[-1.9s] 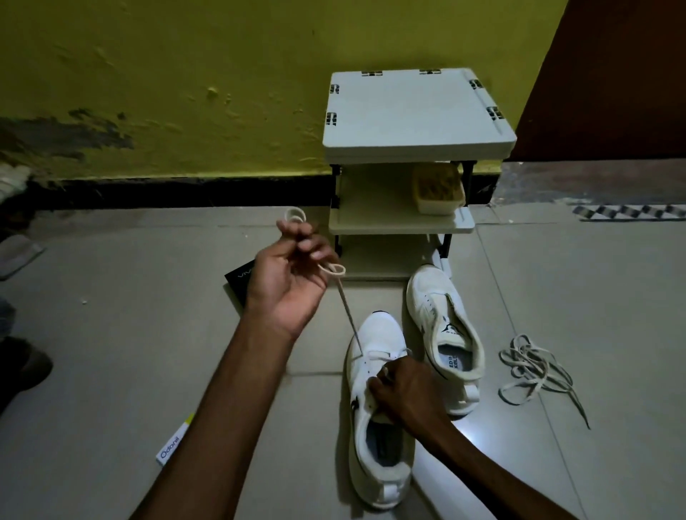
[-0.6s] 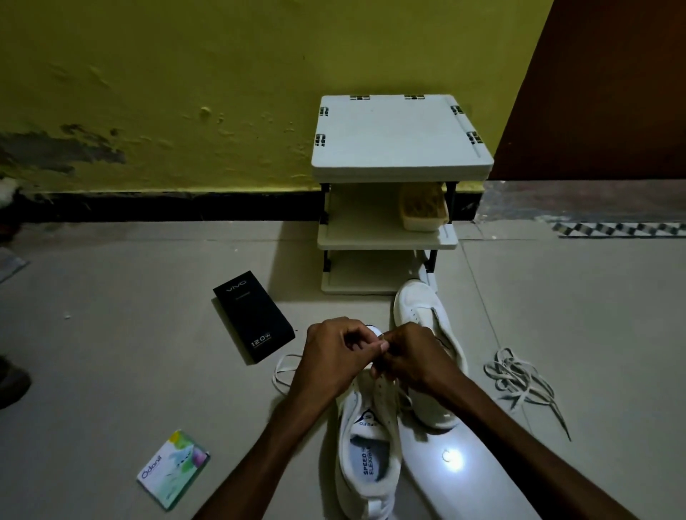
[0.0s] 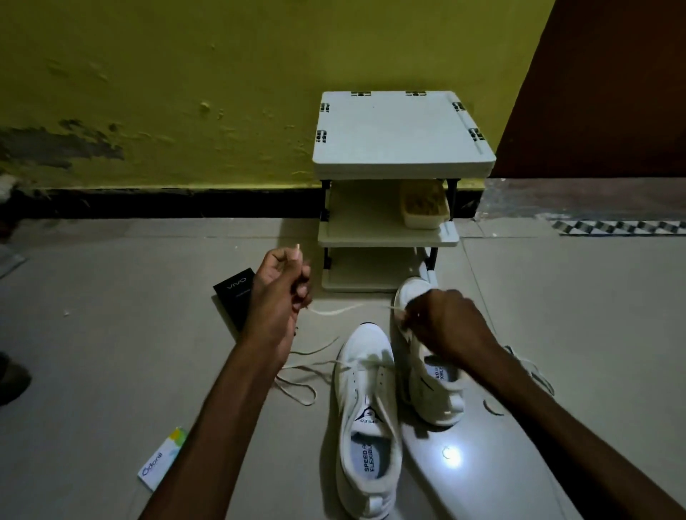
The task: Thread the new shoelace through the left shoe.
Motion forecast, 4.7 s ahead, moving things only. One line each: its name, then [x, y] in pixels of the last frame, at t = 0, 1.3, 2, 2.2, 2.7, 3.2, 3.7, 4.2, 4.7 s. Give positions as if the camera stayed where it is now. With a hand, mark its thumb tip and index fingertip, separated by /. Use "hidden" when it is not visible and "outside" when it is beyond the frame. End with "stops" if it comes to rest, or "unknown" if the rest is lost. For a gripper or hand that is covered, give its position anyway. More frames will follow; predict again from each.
white shoelace: [341, 311] [307, 353] [303, 352] stops
left hand: [299, 256]/[301, 258] [366, 369]/[371, 373] [364, 364]/[365, 364] [363, 363]/[366, 365] [362, 367]/[365, 371] [358, 369]/[361, 371] [361, 369]/[364, 374] [358, 369]/[362, 370] [362, 366]/[354, 354]
right hand: [394, 313]/[403, 328] [385, 387]/[388, 384] [386, 378]/[370, 364] [386, 376]/[372, 364] [383, 382]/[369, 370] [388, 383]/[368, 366] [376, 382]/[364, 370] [360, 379]/[379, 391] [372, 376]/[371, 371]

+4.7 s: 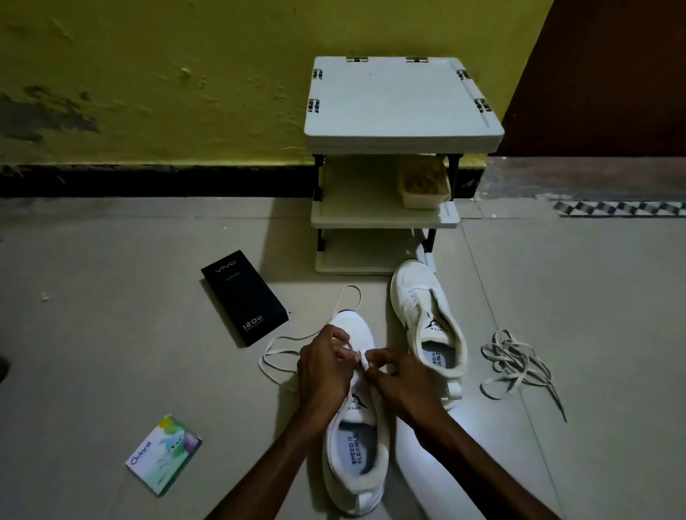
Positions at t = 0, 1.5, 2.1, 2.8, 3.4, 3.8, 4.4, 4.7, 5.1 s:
left hand: [357, 353]/[348, 340] [360, 357]/[361, 323] [355, 371]/[358, 371] [347, 356]/[344, 355] [343, 361]/[347, 361] [351, 362]/[352, 364] [349, 354]/[354, 352] [344, 350]/[351, 352] [341, 351]/[345, 350]
right hand: [367, 363]/[366, 358] [371, 366]/[369, 355] [371, 364]/[365, 369] [362, 373]/[354, 358] [366, 377]/[373, 377] [377, 401]/[380, 400] [366, 365]/[364, 349] [371, 368]/[363, 348] [371, 371]/[363, 352]

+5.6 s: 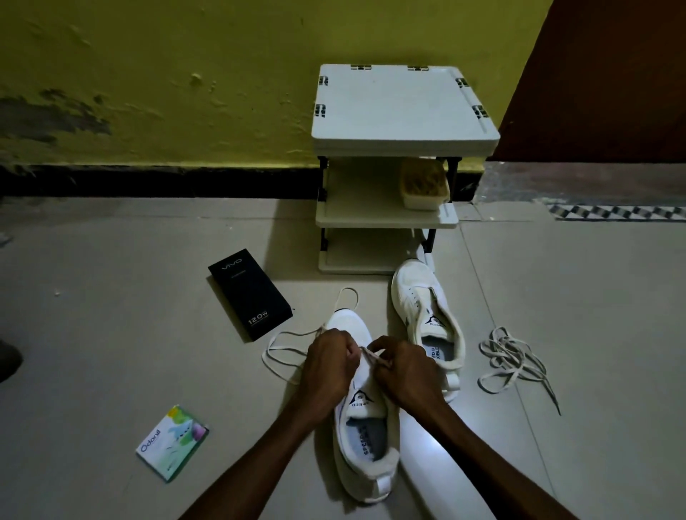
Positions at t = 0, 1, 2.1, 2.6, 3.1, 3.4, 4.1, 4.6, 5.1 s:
left hand: [350, 338]/[350, 357] [356, 351]/[359, 364] [359, 352]/[363, 362] [359, 356]/[365, 366] [359, 350]/[355, 347] [359, 350]/[341, 334] stops
right hand: [376, 362]/[365, 345] [372, 363]/[366, 340] [375, 381]/[369, 352] [378, 388]/[369, 358] [373, 393]/[367, 350] [370, 390]/[366, 350] [367, 390]/[365, 362] [371, 376]/[367, 351] [374, 376]/[376, 367]

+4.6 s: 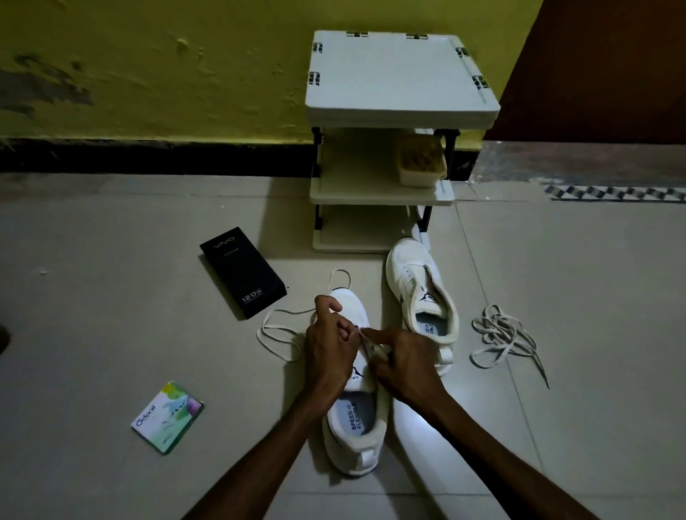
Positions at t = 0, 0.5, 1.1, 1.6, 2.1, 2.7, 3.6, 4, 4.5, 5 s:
left hand: [352, 332]/[341, 311] [351, 330]/[338, 308] [346, 327]/[335, 305] [344, 328]/[335, 306] [348, 327]/[336, 306] [351, 325]/[332, 309] [342, 322]/[331, 305] [349, 322]/[340, 312] [349, 321]/[333, 300] [352, 328]/[335, 317]
right hand: [366, 351]/[361, 327] [368, 351]/[371, 343] [371, 356]/[363, 326] [371, 356]/[363, 329] [380, 361]/[361, 328] [375, 361]/[366, 327] [377, 370]/[369, 332] [369, 364]/[358, 334] [368, 362]/[362, 330] [372, 358]/[366, 328]

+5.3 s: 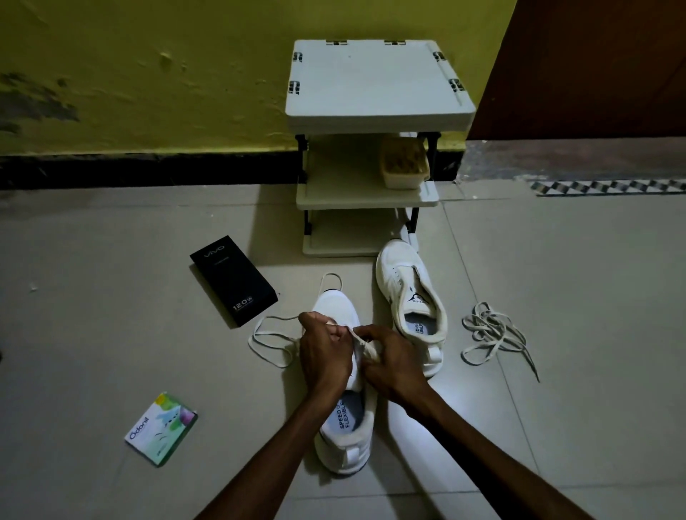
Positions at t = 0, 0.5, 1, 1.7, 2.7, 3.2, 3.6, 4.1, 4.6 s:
left hand: [341, 326]/[323, 324] [341, 327]/[323, 305] [342, 328]/[323, 314] [343, 329]/[325, 320] [338, 327]/[323, 321] [338, 324]/[326, 321] [337, 327]/[327, 324] [342, 330]/[330, 319] [349, 331]/[324, 316]
right hand: [357, 358]/[355, 331] [358, 358]/[349, 335] [364, 364]/[354, 328] [365, 364]/[354, 328] [366, 363]/[356, 329] [364, 364]/[354, 329] [361, 356]/[347, 330] [363, 358]/[350, 330] [362, 328]/[354, 322]

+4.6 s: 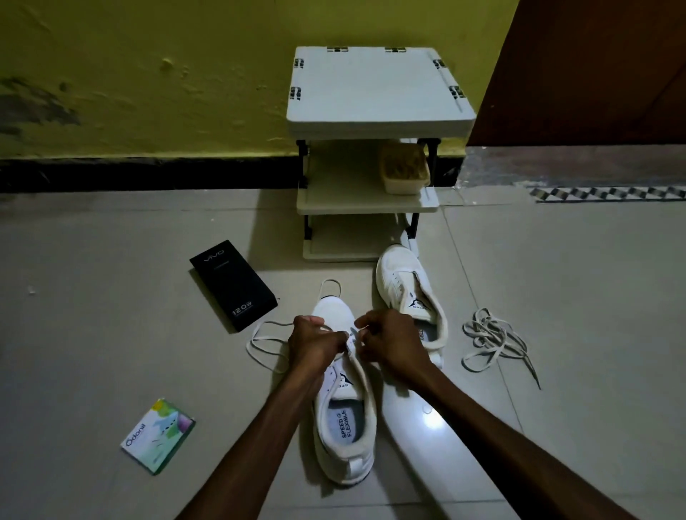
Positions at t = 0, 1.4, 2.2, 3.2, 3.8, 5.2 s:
white shoelace: [274, 325] [322, 292] [349, 290] [350, 343] [348, 303] outside
left hand: [349, 337]/[323, 321] [347, 237]/[346, 221] [342, 362]/[331, 319] [343, 352]/[323, 323] [333, 324]/[312, 332] outside
right hand: [362, 334]/[354, 328] [363, 316]/[364, 313] [356, 254]/[353, 253] [357, 325]/[361, 333] [361, 296]/[352, 300] outside

